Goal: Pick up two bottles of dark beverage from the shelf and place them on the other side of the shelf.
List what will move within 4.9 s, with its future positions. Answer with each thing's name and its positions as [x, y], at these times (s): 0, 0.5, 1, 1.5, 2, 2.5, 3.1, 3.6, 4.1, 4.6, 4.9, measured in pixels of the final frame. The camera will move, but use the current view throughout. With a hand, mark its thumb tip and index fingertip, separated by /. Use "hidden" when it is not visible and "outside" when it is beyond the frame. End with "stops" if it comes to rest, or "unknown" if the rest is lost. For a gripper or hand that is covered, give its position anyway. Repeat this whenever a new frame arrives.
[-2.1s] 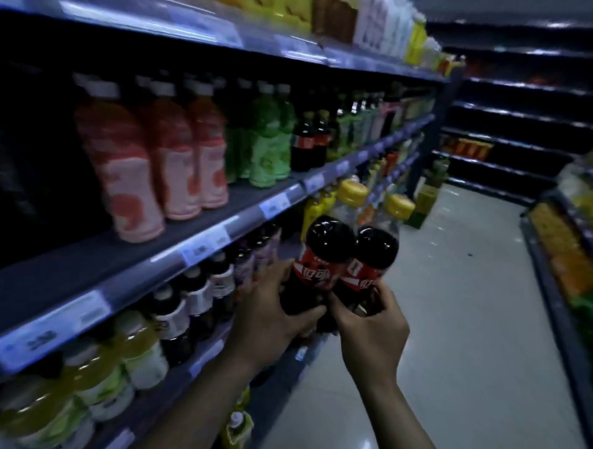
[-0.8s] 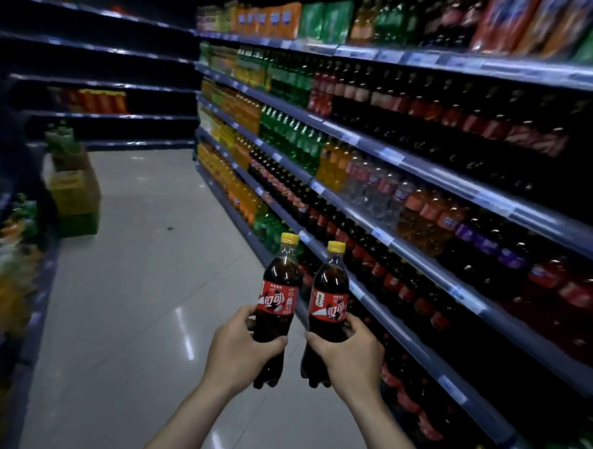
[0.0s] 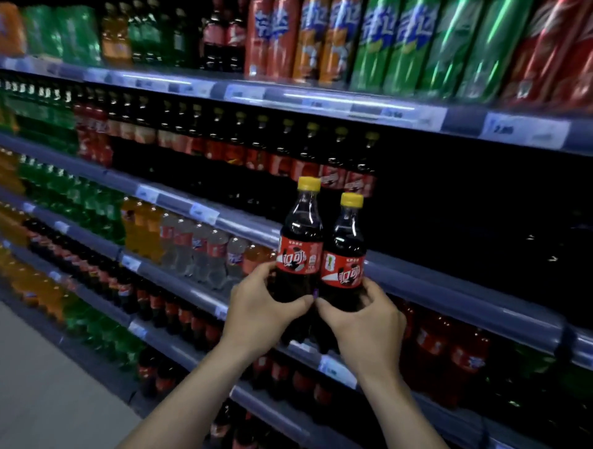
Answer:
yellow-capped cola bottle: [298, 261] [394, 200] [398, 202] [402, 198] [397, 201] [394, 199] [388, 199] [388, 198] hidden hidden hidden
yellow-capped cola bottle: [342, 273] [434, 208] [438, 204] [439, 206] [433, 207] [428, 206] [422, 205] [422, 206] hidden hidden hidden
left hand: [311, 300]/[295, 271] [401, 236]/[389, 210] [405, 235]/[399, 210] [407, 225]/[396, 213] [402, 227]/[380, 207] [395, 235]/[371, 206] [387, 240]/[364, 213] [352, 248]/[342, 236] [104, 384]/[90, 376] unknown
right hand: [314, 301]/[334, 286] [403, 235]/[425, 223] [411, 227]/[430, 217] [415, 223]/[434, 223] [408, 225]/[439, 213] [404, 239]/[428, 220] [398, 236]/[422, 215] [414, 244]/[423, 239] [158, 359]/[166, 348] unknown

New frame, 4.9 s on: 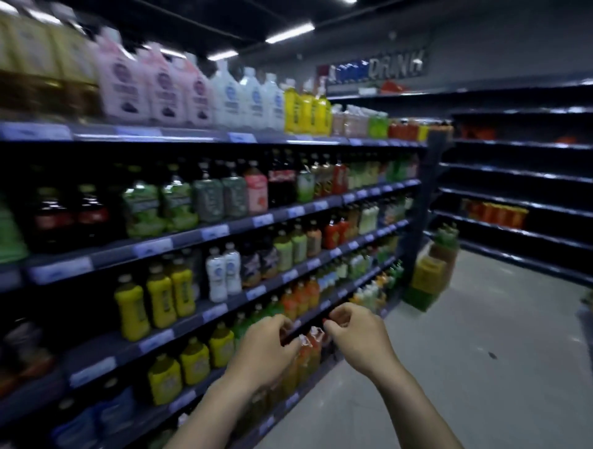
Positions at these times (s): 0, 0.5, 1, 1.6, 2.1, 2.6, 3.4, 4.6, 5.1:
yellow-capped cola bottle: [276, 181] [276, 181] [276, 181] [276, 181] [276, 181] [276, 181] [278, 179] [320, 194] [394, 245]
yellow-capped cola bottle: [289, 180] [289, 180] [289, 180] [289, 180] [289, 180] [289, 180] [293, 176] [336, 192] [416, 252]
left hand: [302, 335]/[294, 329] [184, 343]/[177, 337] [22, 339]/[11, 340] [175, 269]/[169, 266] [269, 212]/[259, 204] [289, 201]/[272, 191] [285, 193]/[267, 183] [327, 210]/[320, 206] [398, 269]/[390, 261]
right hand: [325, 317]/[329, 320] [234, 317]/[237, 317] [89, 305]/[95, 300] [205, 260]/[209, 257] [283, 214]/[286, 212] [292, 198]/[299, 191] [286, 191]/[289, 184] [327, 210]/[333, 201] [402, 271]/[414, 270]

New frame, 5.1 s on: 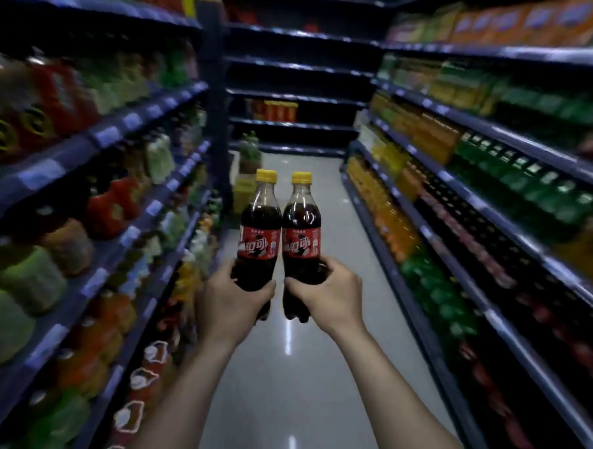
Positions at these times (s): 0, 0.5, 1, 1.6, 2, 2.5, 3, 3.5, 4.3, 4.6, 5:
yellow-capped cola bottle: [258, 245] outside hidden hidden hidden hidden hidden hidden hidden hidden hidden
yellow-capped cola bottle: [301, 246] outside hidden hidden hidden hidden hidden hidden hidden hidden hidden
left hand: [277, 283]/[256, 271] outside unknown
right hand: [286, 284]/[299, 268] outside unknown

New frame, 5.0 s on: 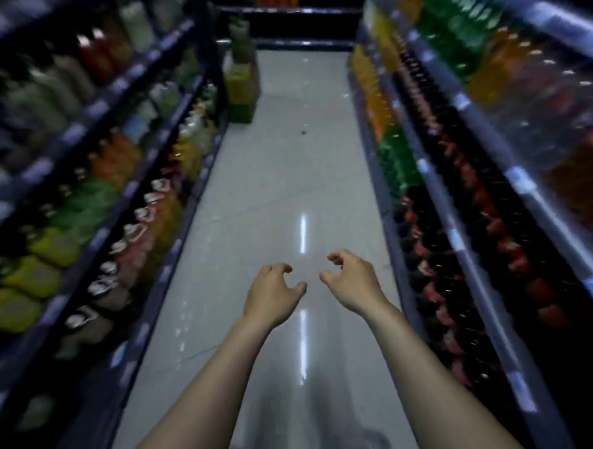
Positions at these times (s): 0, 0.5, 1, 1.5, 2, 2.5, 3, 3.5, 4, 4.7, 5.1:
small yellow-capped cola bottle: hidden outside outside outside outside outside outside [131, 188] [458, 251] outside outside
small yellow-capped cola bottle: hidden outside outside outside outside outside outside [188, 212] outside hidden outside
left hand: [306, 282]/[291, 268] [5, 359]/[4, 359] outside outside outside outside outside [158, 234]/[142, 199] [456, 322]/[448, 253] outside outside
right hand: [321, 273]/[327, 258] [29, 316]/[47, 309] outside outside outside outside outside [184, 246]/[209, 220] [519, 354]/outside unknown

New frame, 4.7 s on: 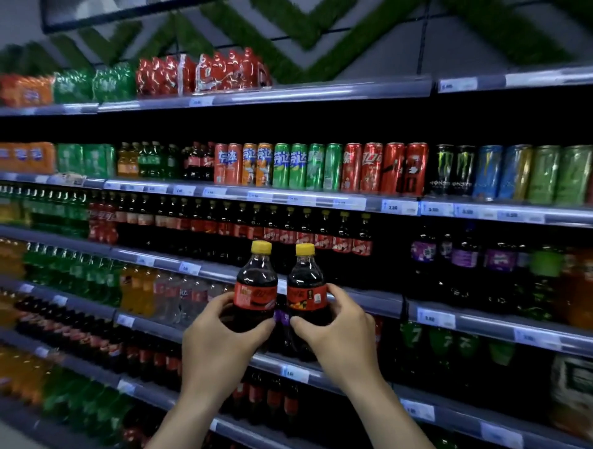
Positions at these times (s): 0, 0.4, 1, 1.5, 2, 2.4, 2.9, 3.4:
small yellow-capped cola bottle: [255, 295] [235, 282] [123, 238] [124, 207] [145, 161] [158, 157] [161, 161] [162, 161]
small yellow-capped cola bottle: [307, 296] [285, 278] [162, 237] [157, 206] [174, 163] [177, 157] stops
left hand: [279, 322]/[252, 300] [258, 298]/[231, 284] [142, 252]/[127, 246] [135, 219]/[130, 212] [153, 170]/[151, 169] [165, 165]/[163, 164] [167, 167]/[162, 164] [168, 171]/[164, 164]
right hand: [291, 320]/[308, 302] [268, 299]/[282, 274] [154, 252]/[165, 237] [147, 217]/[161, 204] [163, 171]/[180, 159] [164, 164]/[180, 160] [168, 168]/[183, 167] [172, 169]/[181, 174]

